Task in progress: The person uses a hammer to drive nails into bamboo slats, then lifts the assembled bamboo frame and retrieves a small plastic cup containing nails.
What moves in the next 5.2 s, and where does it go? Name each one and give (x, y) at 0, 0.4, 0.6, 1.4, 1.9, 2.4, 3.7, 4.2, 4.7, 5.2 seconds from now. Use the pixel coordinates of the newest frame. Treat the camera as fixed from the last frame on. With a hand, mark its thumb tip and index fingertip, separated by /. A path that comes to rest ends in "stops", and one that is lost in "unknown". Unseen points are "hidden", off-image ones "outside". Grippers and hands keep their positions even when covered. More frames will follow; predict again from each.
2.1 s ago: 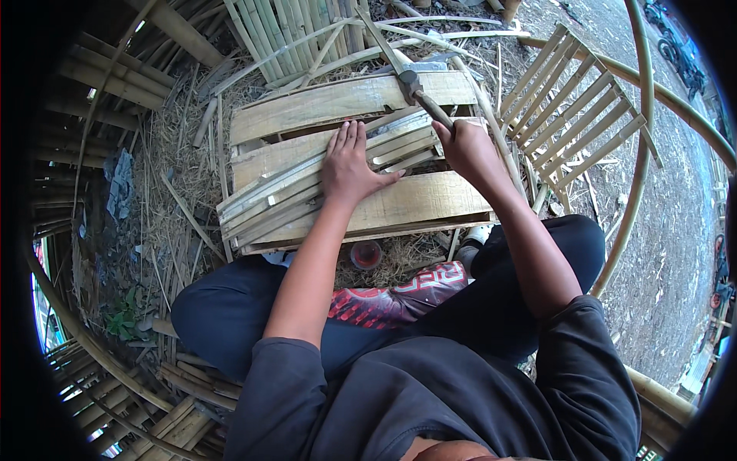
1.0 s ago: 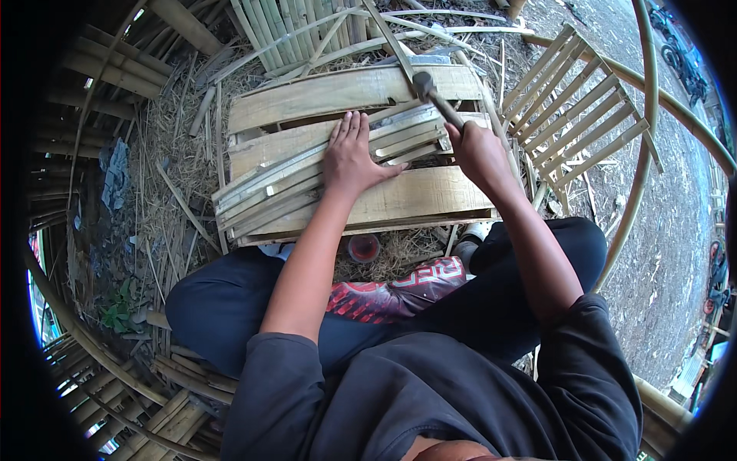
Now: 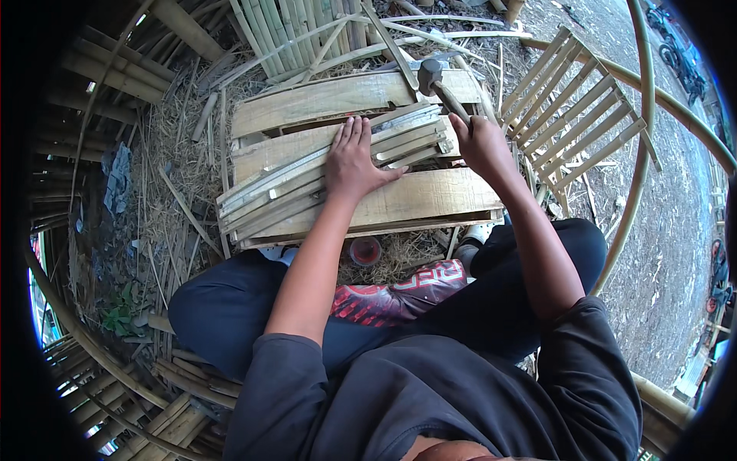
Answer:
hammer with wooden handle: (444, 96) (448, 84) (449, 103) (471, 128) (480, 165) stops
bamboo slat frame: (317, 173) (317, 173) (317, 173) (317, 173) (323, 170) (327, 171) (280, 154) (309, 136) (310, 136) (338, 168)
left hand: (403, 170)/(363, 118) (402, 170)/(361, 118) (405, 171)/(366, 119) (313, 196)/(303, 150) (213, 190)/(205, 188) (221, 189)/(231, 190) (193, 203)/(218, 199) (187, 217)/(206, 202) (183, 218)/(198, 203) (194, 214)/(208, 211)
right hand: (452, 117)/(468, 139) (450, 110)/(467, 130) (449, 123)/(466, 142) (469, 151)/(474, 152) (437, 140)/(456, 144) (439, 147)/(455, 149) (395, 205)/(400, 150) (427, 107)/(416, 86) (440, 94)/(428, 90) (450, 94)/(449, 122)

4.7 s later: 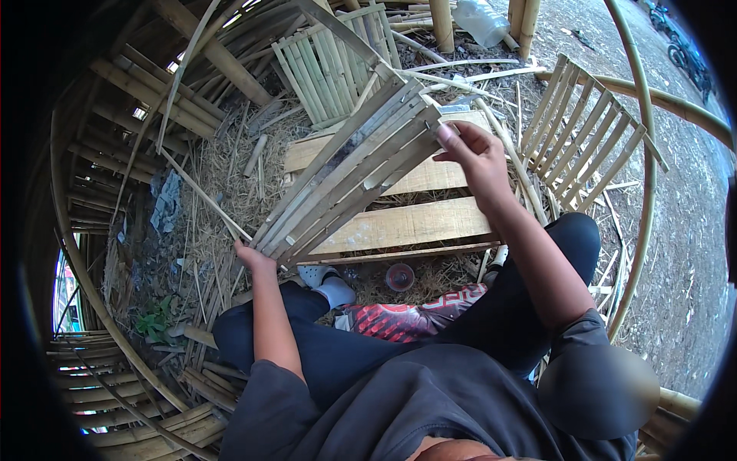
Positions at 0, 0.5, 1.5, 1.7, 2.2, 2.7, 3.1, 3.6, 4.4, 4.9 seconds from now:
bamboo slat frame: (348, 171) (371, 198) (370, 179) (355, 141) (372, 81) (374, 94) (361, 86) (355, 91) (299, 39) (370, 67)
left hand: (234, 238)/(248, 227) (244, 235)/(256, 235) (244, 230)/(256, 223) (253, 221)/(264, 210) (315, 223)/(325, 206) (264, 174)/(246, 139) (292, 21)/outside (285, 28)/outside unknown
right hand: (437, 130)/(432, 129) (449, 129)/(456, 154) (445, 114)/(461, 134) (416, 39)/(453, 59) outside outside outside (383, 186)/(399, 166) (374, 36)/(384, 58) (406, 46)/(401, 70)

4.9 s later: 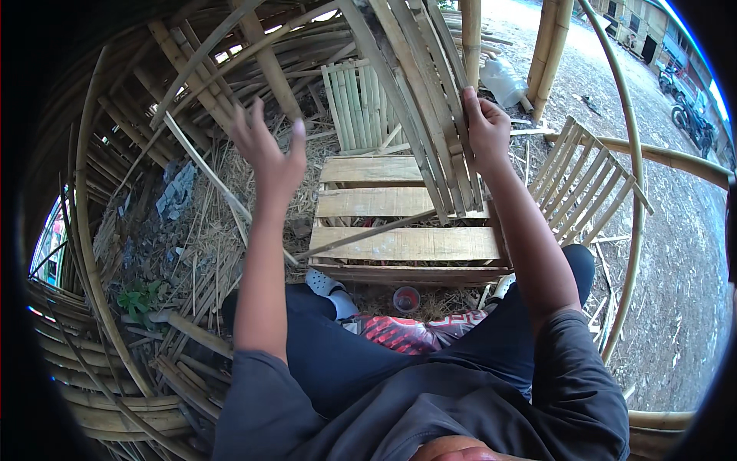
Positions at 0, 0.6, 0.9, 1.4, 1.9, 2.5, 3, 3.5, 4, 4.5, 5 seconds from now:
bamboo slat frame: (420, 104) (424, 150) (417, 159) (418, 182) (413, 178) (402, 174) (411, 173) stops
clear plastic cup with red label: (407, 298) (407, 298) (407, 298) (407, 298) (407, 298) (407, 298) (407, 298) (407, 298) (401, 304) (387, 306) (361, 286)
left hand: (302, 127)/(262, 100) (386, 262)/(390, 254) (384, 250)/(383, 243) (346, 233)/(328, 213) (284, 245)/(290, 247) (282, 260)/(286, 259) (306, 261)/(305, 262) (370, 295)/(377, 299) (392, 310)/(389, 309) (377, 311)/(371, 310) (351, 288)/(339, 289)
right hand: (463, 91)/(452, 109) (451, 135)/(446, 152) (429, 140)/(434, 158) (416, 161)/(435, 174) (408, 164)/(428, 171) (404, 187)/(426, 161) (435, 245)/(429, 227) (441, 278)/(431, 255) (439, 276)/(436, 261) (444, 274)/(442, 259) (445, 276)/(447, 259)

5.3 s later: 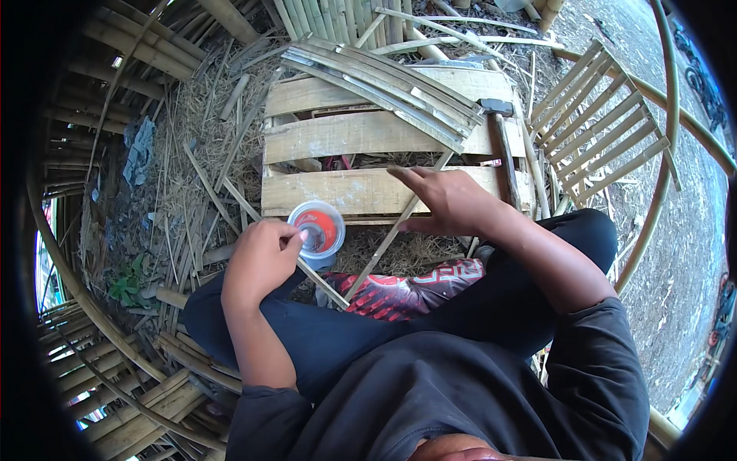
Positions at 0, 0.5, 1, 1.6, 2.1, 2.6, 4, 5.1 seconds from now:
clear plastic cup with red label: (316, 229) (385, 193) (371, 205) (374, 192) (390, 197) (396, 199) (358, 172) (357, 178)
left hand: (300, 241)/(295, 245) (350, 226)/(358, 206) (377, 213)/(354, 162) (358, 203)/(360, 164) (373, 212)/(381, 172) (377, 215)/(386, 174) (349, 195)/(333, 156) (337, 191)/(342, 154)
right hand: (409, 232)/(402, 177) (400, 220)/(386, 157) (402, 223)/(382, 158) (411, 200)/(422, 194) (420, 209)/(427, 208) (426, 211)/(427, 208) (439, 181)/(440, 176) (418, 136)/(377, 181)

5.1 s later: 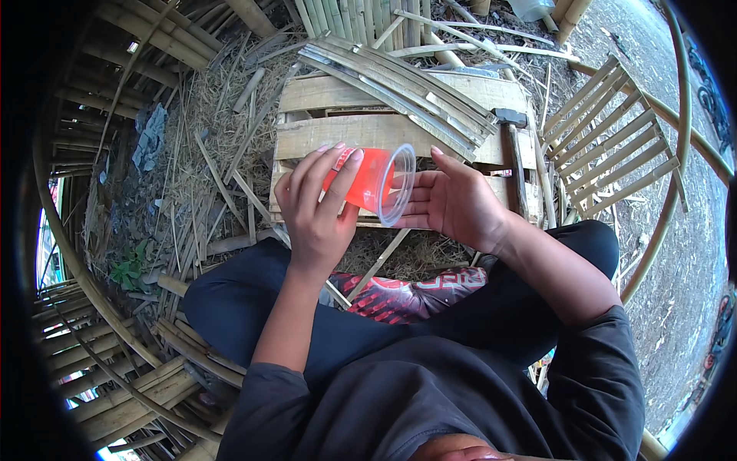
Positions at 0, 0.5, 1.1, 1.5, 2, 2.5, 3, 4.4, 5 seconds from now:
clear plastic cup with red label: (368, 181) (364, 185) (362, 187) (363, 186) (364, 186) (365, 193) (365, 183) (600, 259) (617, 313)
left hand: (348, 191)/(355, 155) (336, 188)/(358, 164) (341, 186)/(354, 169) (340, 185)/(360, 174) (345, 190)/(359, 177) (354, 193)/(371, 189) (353, 188)/(338, 159) (582, 263)/(610, 217) (603, 315)/(640, 287)
right hand: (432, 142)/(389, 184) (434, 141)/(390, 187) (436, 140)/(392, 191) (434, 141)/(391, 193) (431, 145)/(390, 195) (429, 147)/(391, 197) (414, 184)/(395, 198) (614, 284)/(621, 268) (627, 339)/(633, 330)

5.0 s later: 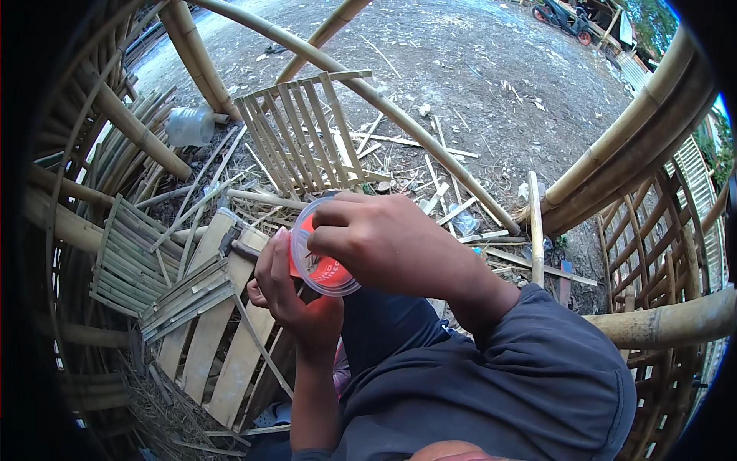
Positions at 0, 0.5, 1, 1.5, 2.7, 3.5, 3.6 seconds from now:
clear plastic cup with red label: (321, 250) (288, 280) (266, 297) (279, 306) (236, 383) (267, 396) (269, 396)
left hand: (332, 258)/(281, 235) (313, 286)/(256, 269) (306, 303)/(249, 284) (329, 311)/(234, 278) (253, 396)/(214, 356) (280, 405)/(244, 392) (284, 405)/(248, 391)
right hand: (335, 251)/(323, 245) (302, 276)/(293, 274) (283, 279)/(279, 276) (294, 279)/(290, 276) (267, 318)/(263, 314) (232, 313)/(231, 315) (232, 316)/(231, 319)

